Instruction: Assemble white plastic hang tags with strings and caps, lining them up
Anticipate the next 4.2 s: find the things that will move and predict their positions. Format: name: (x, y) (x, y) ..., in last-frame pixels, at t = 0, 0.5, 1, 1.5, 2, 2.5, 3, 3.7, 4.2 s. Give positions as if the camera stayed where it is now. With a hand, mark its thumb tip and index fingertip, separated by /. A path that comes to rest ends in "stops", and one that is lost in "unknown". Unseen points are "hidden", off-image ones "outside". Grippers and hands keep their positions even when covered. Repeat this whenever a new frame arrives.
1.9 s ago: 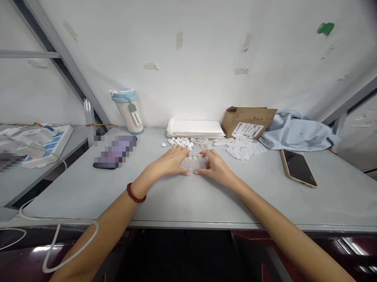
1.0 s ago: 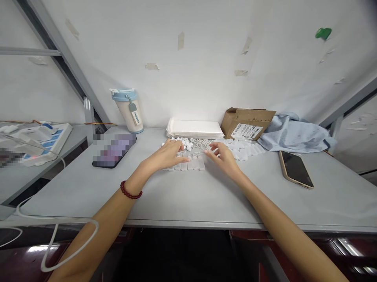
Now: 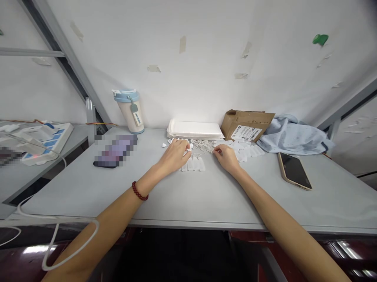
white plastic hang tag: hidden hidden hidden hidden hidden hidden (220, 151) (210, 150) (206, 155)
thin white tag string: (211, 150) (212, 149) (206, 149) (204, 148) (227, 134) (206, 150) (199, 147) (200, 149) (202, 150)
left hand: (190, 151)/(190, 151) (195, 154)/(196, 150) (202, 153)/(207, 147) (199, 150)/(203, 149) (170, 123)/(171, 122) (202, 152)/(205, 140) (198, 149)/(198, 149) (201, 153)/(199, 150) (204, 153)/(202, 151)
right hand: (216, 151)/(214, 152) (214, 148)/(215, 148) (209, 150)/(209, 149) (211, 150)/(210, 149) (226, 142)/(225, 141) (210, 150)/(209, 151) (214, 153)/(215, 148) (213, 151)/(213, 147) (209, 156)/(209, 153)

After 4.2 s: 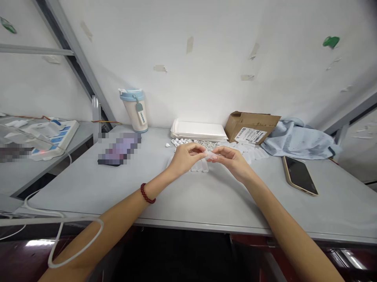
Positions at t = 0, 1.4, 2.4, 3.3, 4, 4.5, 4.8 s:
white plastic hang tag: (210, 156) (214, 158) (211, 166) stops
white plastic hang tag: hidden hidden hidden hidden (240, 156) (228, 157) (225, 153)
thin white tag string: (206, 151) (211, 141) hidden hidden hidden hidden hidden
thin white tag string: hidden hidden hidden hidden (210, 148) (210, 134) (206, 137)
left hand: (208, 154)/(206, 152) (213, 164)/(215, 150) (212, 172)/(215, 158) (197, 153)/(203, 150) (207, 149)/(209, 152) (212, 133)/(211, 134) (207, 136)/(206, 137)
right hand: (214, 157)/(213, 154) (215, 152)/(212, 150) (213, 162)/(213, 165) (232, 152)/(228, 152) (241, 159)/(241, 155) (230, 160)/(231, 158) (226, 156)/(226, 153)

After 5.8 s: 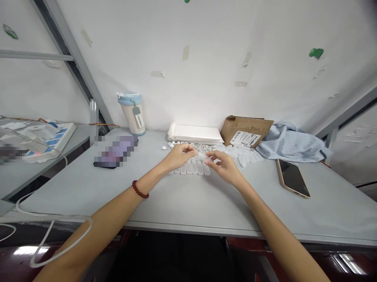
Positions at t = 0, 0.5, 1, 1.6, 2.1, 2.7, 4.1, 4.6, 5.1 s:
white plastic hang tag: (204, 157) (205, 160) (204, 160) (206, 156) (212, 156) (209, 166) stops
thin white tag string: (197, 152) (201, 155) (201, 155) (204, 149) hidden hidden hidden hidden hidden
left hand: (198, 152)/(196, 155) (204, 156)/(204, 156) (205, 158)/(205, 157) (198, 156)/(205, 147) (208, 167)/(214, 155) (206, 169)/(208, 157) (204, 164)/(198, 155) (193, 154)/(200, 157) (197, 145)/(206, 144)
right hand: (205, 161)/(204, 159) (203, 165)/(204, 161) (201, 166)/(203, 164) (205, 159)/(206, 157) (209, 156)/(211, 158) (208, 162)/(210, 168) (211, 169)/(214, 156) (224, 154)/(217, 150) (224, 154)/(217, 149)

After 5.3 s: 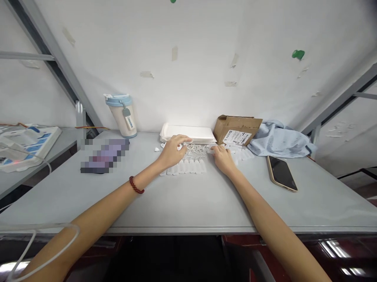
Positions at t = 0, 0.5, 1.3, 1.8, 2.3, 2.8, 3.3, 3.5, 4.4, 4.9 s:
white plastic hang tag: (213, 150) (207, 153) (199, 158) (201, 156) (201, 156) (199, 158) (197, 160) (198, 160) (197, 159) (199, 156)
thin white tag string: (189, 143) (188, 151) (196, 153) (197, 152) (197, 152) (195, 153) (193, 155) (193, 155) (192, 153) (195, 148)
left hand: (184, 147)/(193, 142) (184, 155)/(191, 152) (192, 162)/(200, 156) (193, 163)/(202, 156) (193, 163)/(200, 156) (196, 159)/(197, 158) (196, 156)/(193, 159) (196, 156)/(195, 160) (196, 157)/(198, 162) (195, 161)/(197, 149)
right hand: (216, 154)/(210, 150) (206, 154)/(206, 150) (198, 161)/(197, 152) (199, 159)/(198, 152) (199, 158)/(199, 153) (196, 162)/(201, 157) (193, 165)/(199, 160) (193, 165)/(199, 160) (193, 163)/(196, 158) (196, 159)/(201, 156)

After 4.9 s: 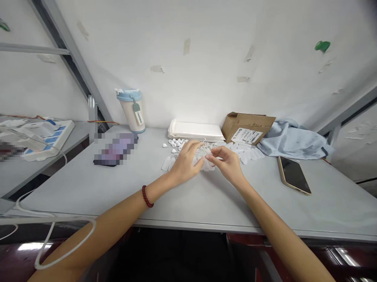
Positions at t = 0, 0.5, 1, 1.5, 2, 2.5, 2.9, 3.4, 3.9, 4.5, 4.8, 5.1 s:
white plastic hang tag: (207, 154) (219, 151) (218, 162) (217, 163) stops
left hand: (204, 159)/(206, 146) (216, 162)/(222, 151) (218, 170)/(219, 154) (217, 171)/(217, 158) (189, 147)/(197, 146) (190, 152)/(199, 153) (192, 144)/(202, 140) (196, 141)/(198, 140) (192, 143)/(198, 143) (194, 142)/(201, 139) (197, 142)/(198, 139) (200, 144)/(200, 143)
right hand: (206, 157)/(210, 154) (214, 150)/(218, 152) (225, 160)/(218, 161) (223, 161)/(217, 162) (229, 152)/(223, 150) (233, 152)/(225, 146) (225, 151)/(217, 144) (227, 151)/(217, 144) (226, 152)/(217, 144) (226, 152)/(217, 144) (226, 152)/(216, 145) (223, 150)/(217, 142)

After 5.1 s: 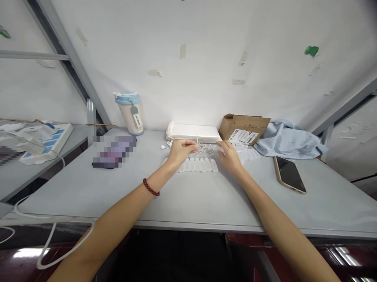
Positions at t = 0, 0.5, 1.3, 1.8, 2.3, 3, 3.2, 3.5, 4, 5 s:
white plastic hang tag: (219, 148) (209, 151) (211, 151) (212, 151) (213, 152) (210, 151) (211, 154) (211, 151) (214, 154) (218, 166)
thin white tag string: (197, 143) (203, 143) (202, 148) (200, 149) (204, 148) (204, 147) (201, 142) (202, 142) hidden hidden
left hand: (197, 145)/(197, 145) (203, 148)/(204, 146) (201, 150)/(202, 148) (202, 151)/(203, 150) (206, 147)/(206, 151) (208, 150)/(208, 148) (208, 150)/(207, 146) (207, 151)/(206, 146) (217, 159)/(218, 147) (220, 173)/(218, 164)
right hand: (220, 151)/(214, 143) (210, 153)/(205, 148) (209, 153)/(208, 149) (209, 152)/(209, 148) (209, 151)/(212, 148) (210, 151)/(210, 149) (210, 151)/(210, 148) (210, 151)/(208, 147) (214, 146)/(214, 147) (222, 161)/(222, 168)

